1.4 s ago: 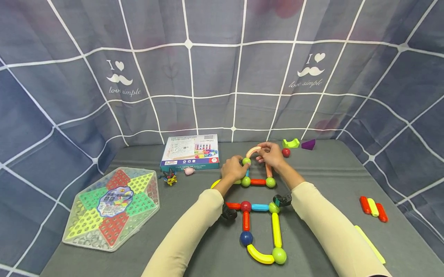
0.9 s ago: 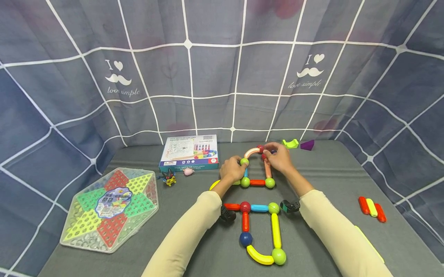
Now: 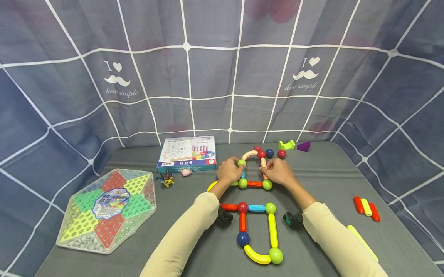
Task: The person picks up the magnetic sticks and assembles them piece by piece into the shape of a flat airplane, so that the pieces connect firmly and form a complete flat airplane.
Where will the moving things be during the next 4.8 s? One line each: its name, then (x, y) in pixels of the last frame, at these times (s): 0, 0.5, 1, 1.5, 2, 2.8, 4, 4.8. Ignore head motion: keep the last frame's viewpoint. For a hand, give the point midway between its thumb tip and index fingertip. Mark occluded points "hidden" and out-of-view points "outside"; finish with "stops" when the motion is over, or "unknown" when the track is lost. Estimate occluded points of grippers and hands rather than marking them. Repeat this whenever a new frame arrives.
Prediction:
long yellow-green magnetic stick: (364, 242) (364, 242) (364, 242) (364, 242) (364, 242) (363, 243) (291, 203) (291, 211)
left hand: (240, 164) (241, 164) (245, 160) (247, 161) (255, 195) (252, 212) (264, 213) (267, 213)
right hand: (263, 172) (264, 175) (265, 175) (264, 176) (267, 177) (354, 235) (298, 202) (341, 230)

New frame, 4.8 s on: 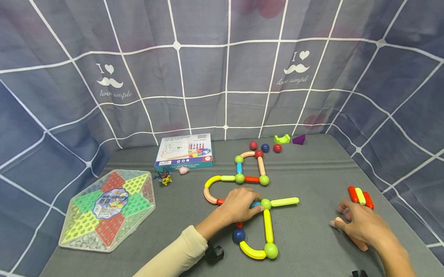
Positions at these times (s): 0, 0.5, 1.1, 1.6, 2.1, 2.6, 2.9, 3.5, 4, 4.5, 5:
long peach magnetic stick: (352, 235) (317, 202) (284, 183) (281, 185) (281, 186) stops
red magnetic ball: (277, 148) (277, 148) (277, 148) (277, 148) (277, 148) (277, 148) (277, 148) (278, 149) (292, 167) (300, 191) (299, 192)
left hand: (262, 206) (271, 206) (265, 185) (265, 182) (272, 206) (267, 202) (268, 203) (269, 202) (271, 201) (272, 201) (280, 184)
right hand: (334, 220) (320, 196) (289, 184) (286, 187) (287, 190) (288, 184) (284, 161) (277, 150) (287, 169) (297, 194) (299, 195)

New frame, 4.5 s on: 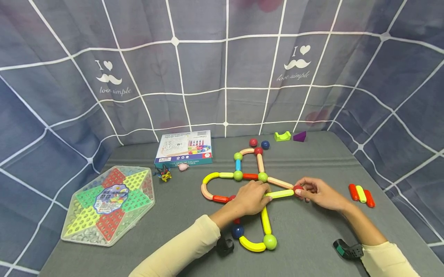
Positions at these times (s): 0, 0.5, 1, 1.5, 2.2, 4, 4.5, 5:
magnetic stick and ball airplane assembly: (242, 191) (242, 191) (242, 191) (242, 191) (240, 190) (218, 192) stops
long yellow-green magnetic stick: (280, 194) (280, 194) (280, 194) (280, 194) (279, 195) (259, 197) stops
long peach magnetic stick: (280, 183) (283, 184) (282, 181) (281, 184) (278, 182) (253, 181) stops
red magnetic ball: (298, 189) (298, 190) (298, 190) (297, 189) (296, 188) (271, 191) stops
short red magnetic stick: (354, 192) (354, 192) (354, 192) (354, 192) (354, 192) (354, 192) (352, 191) (332, 182)
left hand: (270, 199) (279, 182) (275, 181) (273, 180) (258, 203) stops
right hand: (296, 192) (298, 193) (298, 193) (296, 192) (294, 190) (286, 186) (357, 189) (330, 182)

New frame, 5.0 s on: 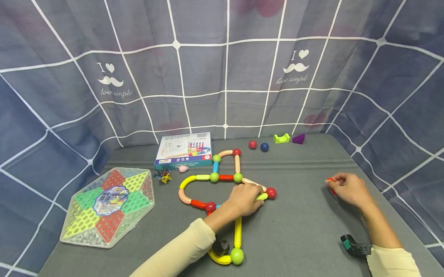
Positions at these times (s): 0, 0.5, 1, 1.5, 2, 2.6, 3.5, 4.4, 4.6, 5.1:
short red magnetic stick: (332, 184) (285, 182) (280, 184) stops
short yellow-green magnetic stick: (359, 194) (359, 194) (359, 194) (354, 193) (313, 195) (282, 200) stops
short red magnetic stick: (369, 201) (369, 201) (369, 201) (369, 201) (369, 201) (369, 201) (369, 201) (370, 202) (370, 200) (305, 194)
right hand: (329, 183) (285, 177) (293, 179) (354, 192) (314, 200) (282, 204) (278, 190) (372, 196) (372, 200) (305, 192)

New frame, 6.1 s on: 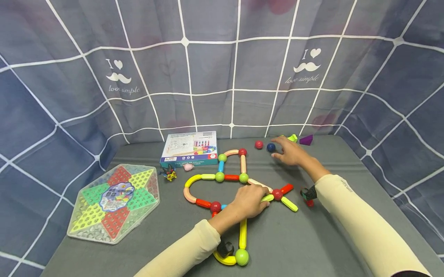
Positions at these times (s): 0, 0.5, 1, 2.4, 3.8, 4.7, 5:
dark blue magnetic ball: (271, 148) (275, 155) (293, 170) (300, 184) stops
left hand: (269, 202) (269, 202) (278, 197) stops
right hand: (272, 148) (273, 155) (291, 172) (302, 185) (303, 201) (262, 147) (260, 150)

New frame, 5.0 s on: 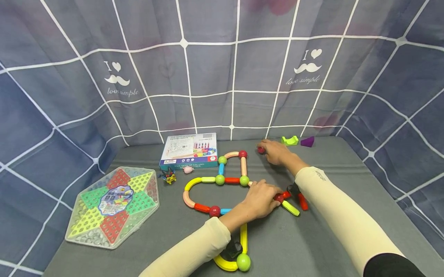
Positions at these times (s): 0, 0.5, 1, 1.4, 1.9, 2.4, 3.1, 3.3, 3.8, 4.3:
magnetic stick and ball airplane assembly: (224, 196) (224, 196) (224, 196) (224, 196) (224, 196) (224, 196) (224, 196) (224, 196) (232, 197) (242, 195)
long yellow-green magnetic stick: hidden hidden hidden hidden hidden hidden hidden hidden (269, 203) (279, 201)
long peach magnetic stick: (250, 184) (250, 184) (250, 184) (250, 184) (250, 184) (250, 184) (250, 184) (250, 184) (268, 188) (277, 187)
red magnetic ball: (279, 198) (279, 198) (279, 198) (279, 198) (279, 198) (279, 198) (279, 198) (279, 198) (285, 196) (295, 195)
short red magnetic stick: (286, 195) (286, 195) (286, 195) (286, 195) (286, 195) (286, 195) (286, 195) (286, 195) (299, 194) (307, 192)
short yellow-green magnetic stick: (291, 208) (291, 208) (291, 208) (291, 210) (292, 209) (292, 209) (292, 209) (292, 209) (299, 204) (309, 202)
short red magnetic stick: (303, 202) (303, 202) (303, 202) (303, 202) (303, 202) (305, 204) (304, 206) (305, 205) (310, 199) (319, 196)
dark blue magnetic ball: (303, 191) (303, 191) (303, 191) (303, 191) (303, 191) (303, 191) (303, 191) (303, 191) (308, 188) (316, 185)
red magnetic ball: (262, 149) (280, 156) (309, 206) (310, 221) (307, 218) (306, 219) (306, 219) (306, 219) (313, 213) (323, 209)
left hand: (282, 201) (282, 201) (288, 204) (287, 209) (288, 209) (288, 209) (288, 210) (288, 205) (223, 180) (202, 188)
right hand: (261, 152) (276, 159) (305, 210) (306, 224) (304, 224) (307, 210) (307, 212) (306, 211) (312, 204) (321, 200)

